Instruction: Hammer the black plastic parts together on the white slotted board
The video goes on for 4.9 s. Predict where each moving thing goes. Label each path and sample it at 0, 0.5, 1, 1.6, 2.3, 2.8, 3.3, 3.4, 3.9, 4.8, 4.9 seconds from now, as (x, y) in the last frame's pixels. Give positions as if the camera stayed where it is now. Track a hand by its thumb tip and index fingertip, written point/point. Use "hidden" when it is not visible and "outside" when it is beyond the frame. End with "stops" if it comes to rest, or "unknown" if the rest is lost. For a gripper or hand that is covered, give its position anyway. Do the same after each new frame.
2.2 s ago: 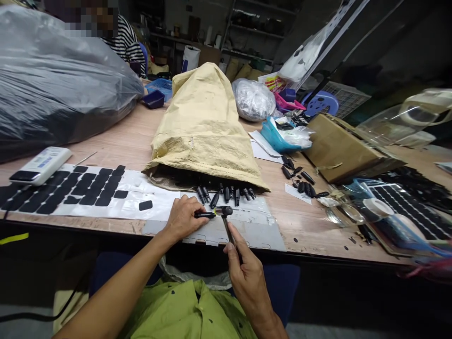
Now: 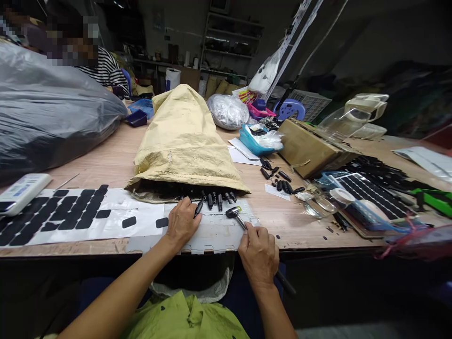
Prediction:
small hammer with yellow tip: (250, 235) (250, 236) (250, 237) (227, 240) (225, 241) (232, 240) (227, 240) (223, 240) (226, 241) (232, 243) (234, 243)
black plastic part: (198, 208) (199, 220) (203, 221) stops
left hand: (198, 212)/(197, 211) (196, 225)/(198, 218) (198, 225)/(199, 220) (203, 226)/(201, 222) (202, 228)/(201, 223) stops
right hand: (249, 231)/(247, 223) (249, 233)/(246, 223) (249, 234)/(247, 228) (226, 243)/(219, 225) (226, 242)/(215, 225) (231, 239)/(225, 224) (227, 241)/(221, 224) (225, 242)/(216, 224) (226, 240)/(219, 224) (230, 242)/(225, 225) (232, 242)/(228, 225)

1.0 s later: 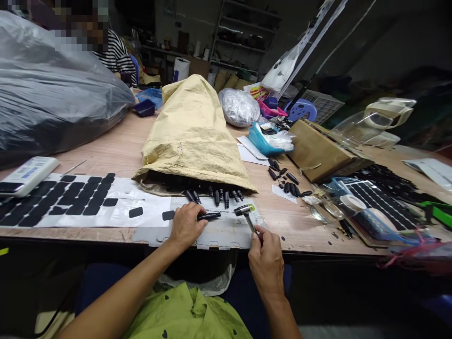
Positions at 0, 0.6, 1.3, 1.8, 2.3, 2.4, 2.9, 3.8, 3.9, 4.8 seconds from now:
small hammer with yellow tip: (257, 235) (235, 237) (233, 238) (241, 238) (236, 237) (232, 237) (235, 238) (240, 240) (243, 241) (247, 242)
right hand: (255, 233)/(253, 227) (233, 240)/(226, 221) (233, 239)/(223, 221) (238, 237)/(233, 221) (234, 238)/(229, 221) (232, 239)/(224, 221) (234, 237)/(227, 221) (238, 239)/(233, 223) (239, 239)/(236, 223) (242, 236)/(238, 221)

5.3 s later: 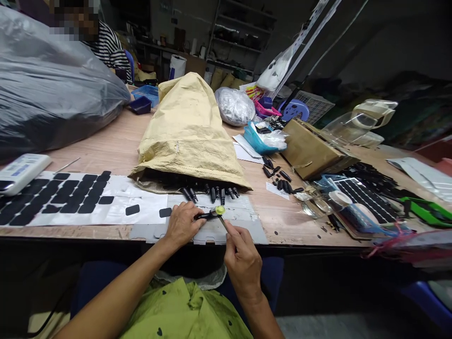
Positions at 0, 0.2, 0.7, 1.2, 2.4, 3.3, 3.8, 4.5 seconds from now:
small hammer with yellow tip: (232, 236) (232, 236) (249, 230) (248, 234) (247, 232) (243, 234) (237, 233) (241, 230)
black plastic part: (205, 216) (206, 216) (207, 213) (202, 270) hidden hidden hidden hidden
black plastic part: (186, 194) (186, 194) (186, 194) (186, 194) (176, 196) (209, 212) stops
left hand: (204, 219)/(204, 215) (205, 220)/(204, 216) (204, 214)/(202, 216) (195, 272)/(198, 270) (174, 200)/(171, 198) (208, 214)/(207, 210) stops
right hand: (233, 236)/(225, 220) (231, 236)/(224, 219) (248, 227)/(244, 215) (243, 225)/(240, 214) (244, 227)/(243, 219) (245, 237)/(241, 228) (238, 237)/(233, 221) (243, 233)/(238, 220)

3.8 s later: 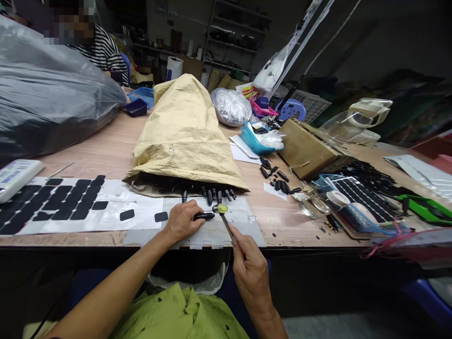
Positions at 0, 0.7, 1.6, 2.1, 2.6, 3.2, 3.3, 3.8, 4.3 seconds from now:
small hammer with yellow tip: (232, 236) (237, 234) (242, 236) (242, 236) (239, 236) (225, 235) (221, 236) (244, 237) (242, 236)
black plastic part: (184, 196) (184, 196) (184, 196) (185, 196) (200, 216) (198, 215) (196, 215) (198, 218) hidden
left hand: (202, 219)/(203, 215) (203, 219)/(202, 215) (189, 277)/(190, 276) (185, 199)/(179, 198) (198, 217)/(199, 212) (198, 217)/(200, 213) (198, 217)/(200, 213) (200, 221)/(199, 217) (191, 276)/(194, 265)
right hand: (234, 241)/(228, 224) (239, 237)/(234, 224) (242, 235)/(238, 225) (241, 235)/(238, 225) (238, 237)/(233, 224) (226, 236)/(218, 222) (224, 237)/(215, 223) (242, 232)/(237, 224) (241, 232)/(237, 224)

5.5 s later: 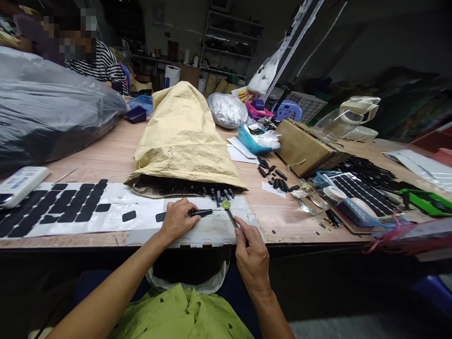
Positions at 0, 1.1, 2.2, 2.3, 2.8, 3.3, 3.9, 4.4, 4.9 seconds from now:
small hammer with yellow tip: (237, 229) (239, 229) (242, 231) (242, 231) (244, 231) (231, 232) (222, 234) (242, 230) (243, 230)
black plastic part: hidden hidden (168, 180) (166, 181) (202, 217) (202, 212) (199, 212) (202, 214) hidden
left hand: (197, 215)/(197, 213) (198, 216)/(197, 212) (175, 179)/(168, 182) (171, 180)/(167, 183) (198, 219)/(200, 214) (200, 216)/(201, 213) (200, 215)/(203, 213) (199, 218)/(201, 212) (195, 267)/(200, 254)
right hand: (238, 230)/(234, 217) (240, 228)/(233, 219) (242, 228)/(236, 219) (242, 228)/(236, 219) (242, 227)/(237, 218) (231, 232)/(226, 222) (223, 233)/(216, 222) (242, 227)/(236, 220) (240, 227)/(237, 219)

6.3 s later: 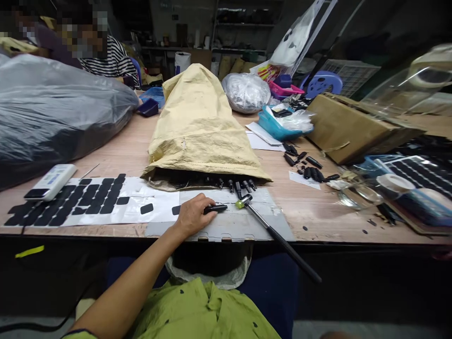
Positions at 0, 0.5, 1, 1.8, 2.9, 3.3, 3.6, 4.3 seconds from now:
small hammer with yellow tip: (271, 231) (271, 231) (261, 225) (255, 224) (258, 224) stops
black plastic part: hidden hidden hidden hidden hidden hidden (195, 196) (218, 205)
left hand: (215, 213)/(215, 207) (216, 214)/(215, 208) (218, 210)/(218, 204) (218, 210)/(218, 205) (193, 199)/(196, 196) (175, 184)/(173, 183) (191, 198)/(191, 195) (220, 209)/(220, 204)

